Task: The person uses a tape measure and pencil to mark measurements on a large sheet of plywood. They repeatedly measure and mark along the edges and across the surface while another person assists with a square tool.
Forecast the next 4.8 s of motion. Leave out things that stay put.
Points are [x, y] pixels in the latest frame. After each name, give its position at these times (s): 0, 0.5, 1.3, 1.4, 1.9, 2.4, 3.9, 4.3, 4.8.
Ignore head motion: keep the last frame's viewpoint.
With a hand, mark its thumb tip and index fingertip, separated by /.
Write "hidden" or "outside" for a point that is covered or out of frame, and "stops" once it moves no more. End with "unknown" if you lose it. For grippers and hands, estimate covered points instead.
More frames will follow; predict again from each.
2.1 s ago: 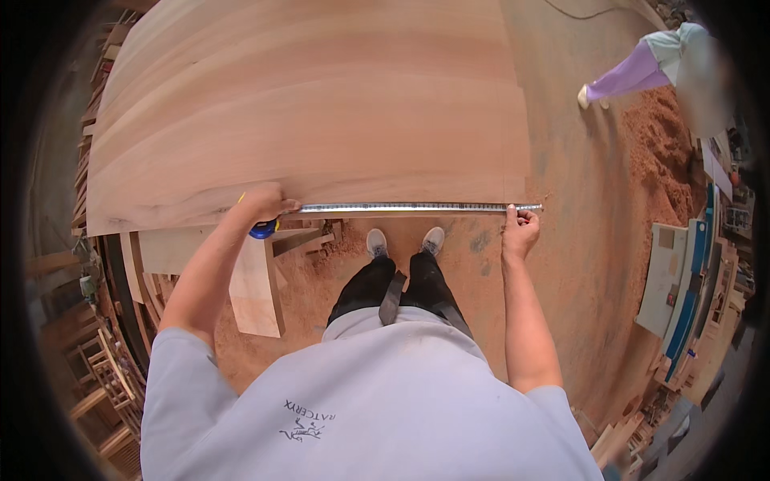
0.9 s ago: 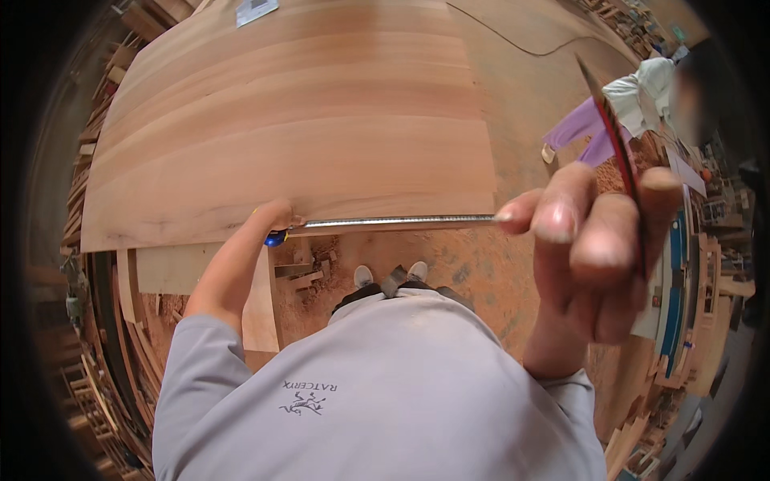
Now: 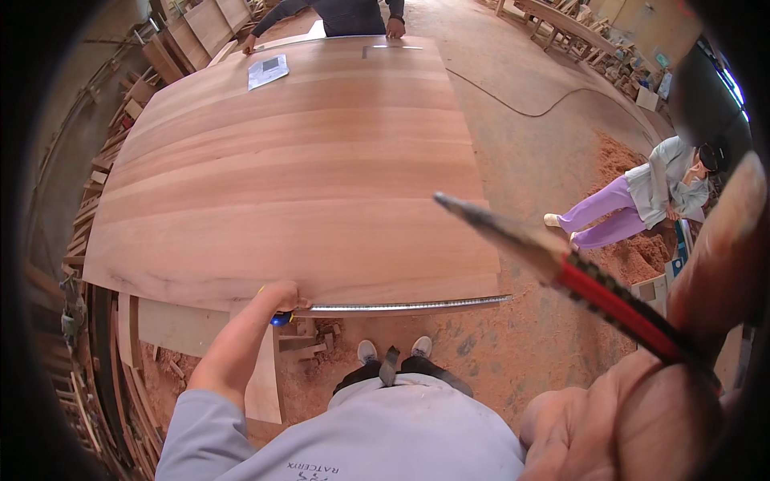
blue and yellow tape measure: [280, 319] [279, 318] [275, 319] [277, 319] [275, 320] [286, 312] [288, 305] [287, 304] [284, 316]

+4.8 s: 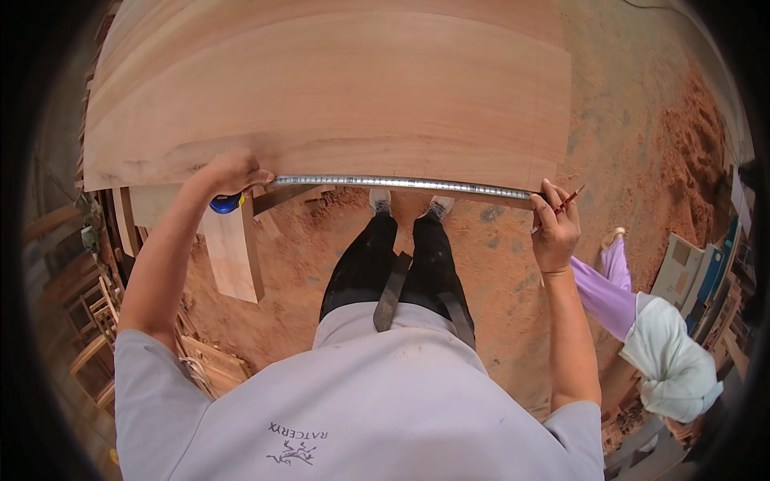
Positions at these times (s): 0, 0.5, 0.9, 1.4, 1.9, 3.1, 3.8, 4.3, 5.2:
blue and yellow tape measure: [225, 202] [226, 202] [226, 200] [228, 200] [233, 195] [275, 172] [279, 166] [276, 168] [296, 159]
left hand: [272, 175]/[252, 188] [273, 172]/[248, 190] [272, 175]/[250, 187] [276, 170]/[254, 181] [279, 170]/[257, 175] [303, 164]/[290, 154] [304, 162]/[288, 153] [303, 164]/[285, 154] [317, 150]/[306, 146]
right hand: [541, 208]/[537, 195] [541, 208]/[538, 194] [541, 208]/[538, 197] [543, 208]/[539, 195] [542, 209]/[540, 199] [496, 296]/[495, 300] [499, 283]/[497, 287] [511, 267]/[504, 267] [508, 235]/[504, 232]

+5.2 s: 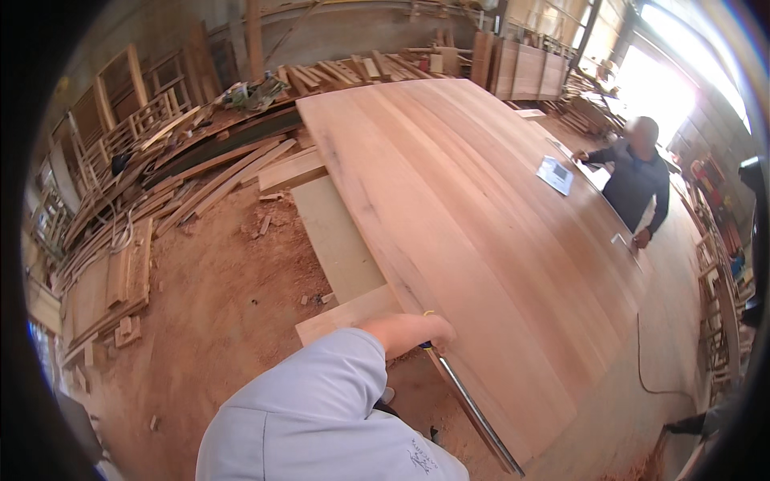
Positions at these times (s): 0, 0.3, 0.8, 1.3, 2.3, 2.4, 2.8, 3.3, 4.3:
blue and yellow tape measure: [426, 345] [402, 373] [295, 427] [225, 381] [205, 221] [209, 211] [233, 176] [254, 152] [297, 121]
red pencil: hidden hidden hidden [265, 343] [218, 205] [223, 196] [256, 173] [282, 162] [319, 130]
left hand: [443, 357]/[437, 346] [441, 381]/[421, 381] [294, 390]/[306, 411] [215, 347]/[228, 366] [194, 191]/[199, 195] [195, 182]/[199, 185] [213, 139]/[216, 143] [248, 111]/[248, 114] [293, 105]/[291, 108]
right hand: [470, 477]/[467, 474] [475, 463]/[473, 461] [422, 413]/[419, 413] [253, 359]/[256, 357] [205, 212]/[207, 220] [209, 203]/[212, 210] [240, 179]/[245, 184] [267, 168]/[270, 170] [307, 135]/[310, 136]

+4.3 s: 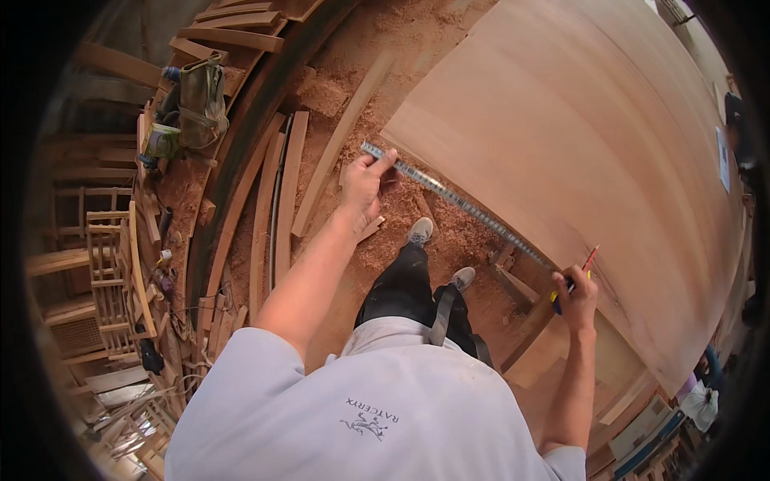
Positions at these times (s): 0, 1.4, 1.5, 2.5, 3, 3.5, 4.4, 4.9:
blue and yellow tape measure: [558, 299] [533, 255] [533, 256] [532, 255] [530, 254] [528, 253] [532, 248] [526, 246]
red pencil: [585, 265] [565, 230] [565, 230] [565, 228] [565, 229] [565, 231] [563, 231] [558, 226]
left hand: [390, 152]/[389, 160] [389, 122]/[385, 121] stops
right hand: [555, 275]/[566, 279] [532, 229]/[546, 242] [532, 229]/[545, 241] [530, 226]/[544, 242] [530, 225]/[544, 242] [531, 227]/[544, 241] [528, 231]/[540, 241] [526, 231]/[536, 238]

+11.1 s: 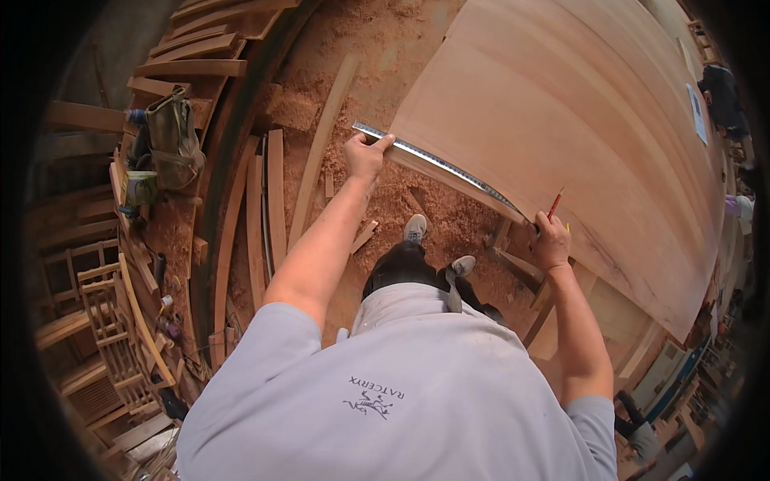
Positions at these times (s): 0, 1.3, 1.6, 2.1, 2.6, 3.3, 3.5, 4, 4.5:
blue and yellow tape measure: [537, 234] [537, 235] [536, 238] [519, 263] [499, 301] [480, 312] [471, 317] [438, 274] [353, 253]
red pencil: [555, 204] [553, 207] [553, 210] [544, 222] [555, 270] [572, 298] [578, 309] [578, 286] [503, 204]
left hand: [392, 135]/[385, 138] [388, 136]/[383, 136] [387, 136]/[381, 137] [372, 131]/[367, 127] [495, 254]/[502, 248] [498, 281]/[501, 303] [487, 285]/[491, 305] [448, 235]/[453, 256] [350, 218]/[362, 231]
right hand: [528, 223]/[540, 226] [527, 224]/[539, 228] [529, 228]/[537, 229] [510, 244]/[523, 245] [523, 268]/[523, 265] [550, 314]/[565, 291] [555, 326]/[584, 311] [568, 282]/[551, 280] [497, 193]/[494, 191]

